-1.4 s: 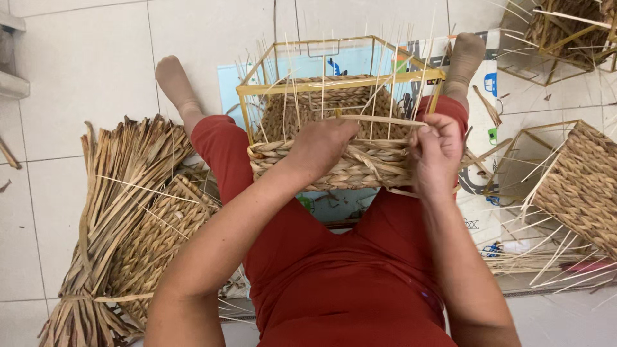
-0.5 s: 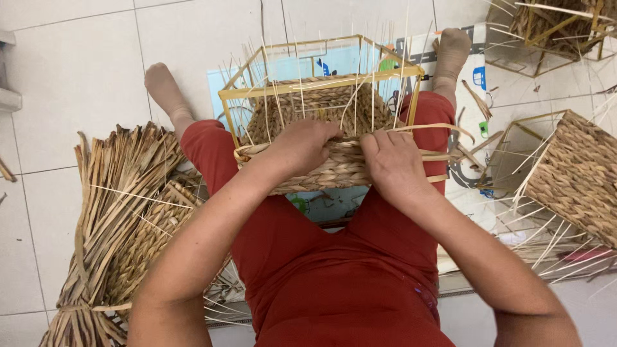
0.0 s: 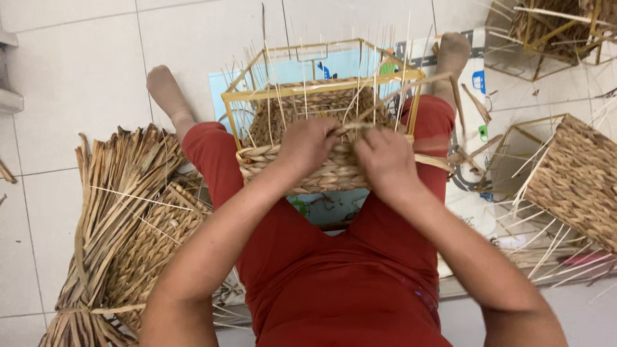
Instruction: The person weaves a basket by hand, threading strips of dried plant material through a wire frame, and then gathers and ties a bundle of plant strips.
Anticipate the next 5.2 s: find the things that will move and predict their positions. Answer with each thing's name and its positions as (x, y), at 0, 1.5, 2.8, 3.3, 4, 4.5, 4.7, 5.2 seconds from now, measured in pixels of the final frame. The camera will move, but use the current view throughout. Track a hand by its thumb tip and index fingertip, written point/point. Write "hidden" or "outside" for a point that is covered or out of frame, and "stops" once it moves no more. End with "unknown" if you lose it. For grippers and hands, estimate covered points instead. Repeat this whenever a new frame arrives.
wire-frame woven basket: (323, 123) (324, 121) (316, 127) (313, 122) (315, 125) (308, 123) stops
dried weaving strip: (405, 89) (410, 128) (415, 221) (432, 139) (432, 143) (415, 138) (423, 114) (397, 223)
left hand: (337, 140)/(336, 146) (333, 140)/(336, 140) (345, 142)/(343, 144) (354, 137)/(343, 133) (351, 137)/(349, 144) (351, 133)/(352, 136) (353, 142)/(352, 148) (355, 143)/(352, 145)
right hand: (355, 158)/(352, 146) (426, 115)/(485, 82) (389, 113)/(377, 116) (373, 160)/(392, 117) (369, 135)/(368, 134) (367, 171)/(375, 163) (389, 141)/(394, 132) (377, 157)/(376, 151)

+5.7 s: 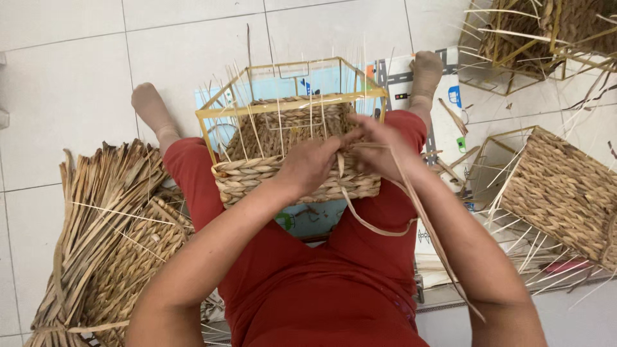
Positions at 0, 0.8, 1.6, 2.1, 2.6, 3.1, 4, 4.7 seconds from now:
wire-frame woven basket: (293, 135) (289, 135) (285, 134) (288, 134) (287, 134) (299, 134) (320, 117) (320, 117)
tied bundle of dried plant strips: (87, 243) (87, 243) (87, 243) (87, 243) (87, 243) (87, 243) (76, 255) (99, 248)
dried weaving strip: (405, 183) (427, 126) (433, 188) (426, 154) (418, 136) (372, 156) (404, 138) (404, 138)
left hand: (336, 151)/(339, 151) (335, 142)/(340, 147) (350, 139)/(348, 142) (356, 145)/(351, 152) (352, 143)/(350, 143) (367, 147)/(365, 143) (61, 342)/outside (106, 346)/outside
right hand: (363, 144)/(353, 118) (474, 141)/(490, 115) (362, 183)/(370, 166) (405, 126)/(393, 120) (402, 162)/(411, 131) (390, 158)/(392, 155) (437, 119)/(444, 117) (447, 111)/(455, 117)

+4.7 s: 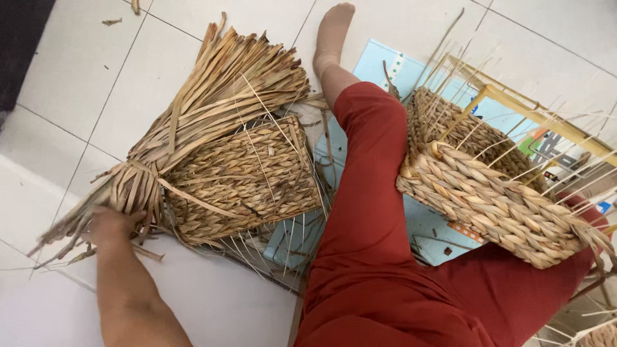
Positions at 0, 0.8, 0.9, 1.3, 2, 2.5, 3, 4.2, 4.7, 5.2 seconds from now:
wire-frame woven basket: (506, 166) (506, 166) (506, 166) (506, 166) (496, 157) (503, 173) (490, 174) (465, 159) (491, 173) (491, 173)
tied bundle of dried plant strips: (188, 125) (146, 21) (142, 31) (256, 171) (255, 166) (263, 152) (282, 155) (272, 160) (279, 158) (261, 174)
left hand: (143, 211)/(97, 207) (90, 41)/(93, 50) (147, 72)/(143, 79) (250, 165)/(234, 165) (290, 253)/(277, 221) (333, 171)/(331, 170) (338, 176)/(338, 172) (271, 248)/(252, 227) (291, 221)/(263, 205) (256, 206)/(249, 188)
right hand: (593, 229)/(589, 237) (584, 222)/(586, 222) (582, 219)/(586, 219) (593, 212)/(600, 208) (577, 207)/(594, 192) (545, 220)/(558, 207) (486, 218)/(492, 195) (441, 217)/(445, 198) (382, 234)/(377, 215) (300, 214)/(293, 209)

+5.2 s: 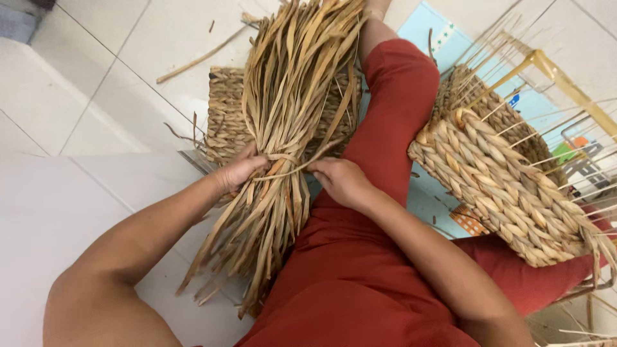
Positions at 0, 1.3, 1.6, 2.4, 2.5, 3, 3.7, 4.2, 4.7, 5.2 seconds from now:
tied bundle of dried plant strips: (284, 130) (295, 123) (297, 125) (295, 126) (294, 128) (297, 126) (298, 128) (311, 117) (303, 146) (303, 131)
left hand: (272, 160)/(268, 143) (272, 150)/(288, 155) (277, 155)/(285, 154) (285, 184)/(293, 132) (293, 180)/(313, 152) (313, 171)/(316, 169) (261, 95)/(258, 96) (315, 173)/(296, 141) (283, 222)/(282, 184) (296, 227)/(300, 193)
right hand: (315, 177)/(309, 171) (319, 149)/(325, 148) (322, 147)/(326, 142) (310, 208)/(319, 203) (312, 205)/(323, 202) (326, 189)/(334, 180) (337, 180)/(340, 167) (309, 212)/(299, 197) (316, 225)/(313, 217) (330, 224)/(323, 210)

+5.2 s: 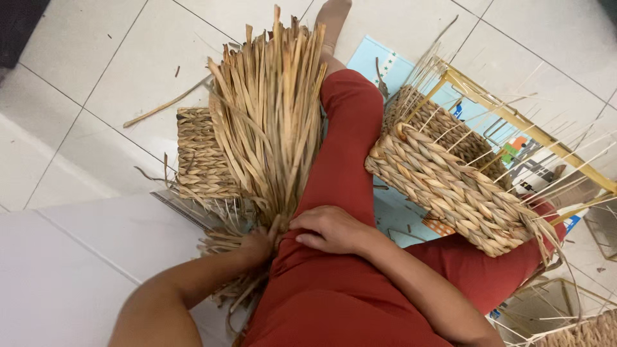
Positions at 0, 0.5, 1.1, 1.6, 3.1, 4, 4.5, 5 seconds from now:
wire-frame woven basket: (469, 162) (469, 162) (469, 162) (469, 162) (422, 150) (416, 147) stops
tied bundle of dried plant strips: (270, 159) (267, 164) (389, 157) stops
dried weaving strip: (547, 233) (547, 233) (547, 233) (547, 233) (511, 240) (502, 234) (491, 239) (514, 233)
golden dried plant strip: hidden hidden (292, 120) (275, 55) (513, 236) (505, 226) (530, 242) (509, 232)
left hand: (278, 253)/(277, 218) (269, 259)/(278, 241) (297, 146)/(292, 144) (302, 85)/(300, 84) (504, 217)/(506, 211) (488, 205)/(492, 202) (488, 214)/(498, 218) (494, 210)/(491, 207)
right hand: (299, 242)/(291, 230) (312, 233)/(304, 221) (346, 235)/(340, 224) (361, 213)/(362, 193) (519, 254)/(524, 251) (507, 235)/(518, 233) (483, 246)/(503, 244) (521, 242)/(525, 239)

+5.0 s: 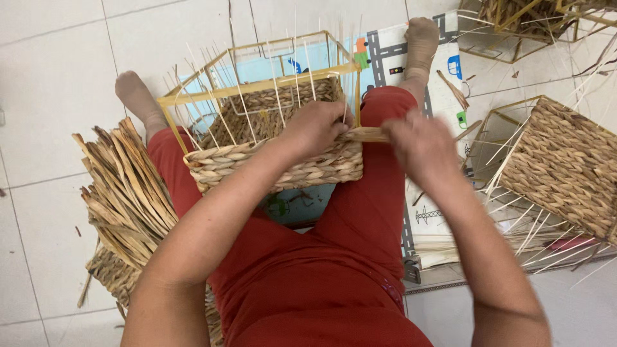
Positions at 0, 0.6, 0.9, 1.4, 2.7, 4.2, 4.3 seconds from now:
wire-frame woven basket: (268, 118) (265, 120) (266, 120) (270, 123) (259, 122) (327, 124) (323, 125)
dried weaving strip: (379, 131) (395, 107) (327, 63) (333, 90) hidden (320, 210) (315, 202)
golden dried plant strip: (371, 135) (404, 142) (402, 140) (376, 150) (377, 140) (333, 104) (327, 103)
left hand: (348, 126)/(345, 125) (350, 127)/(347, 127) (344, 119)/(345, 120) (349, 134)/(349, 129) (356, 140)/(357, 141) (236, 145)/(232, 141) (237, 142)/(233, 139)
right hand: (384, 136)/(386, 131) (366, 117)/(360, 114) (357, 95)/(364, 92) (373, 110)/(378, 100) (381, 134)/(386, 134) (433, 98)/(434, 97) (408, 103)/(412, 97)

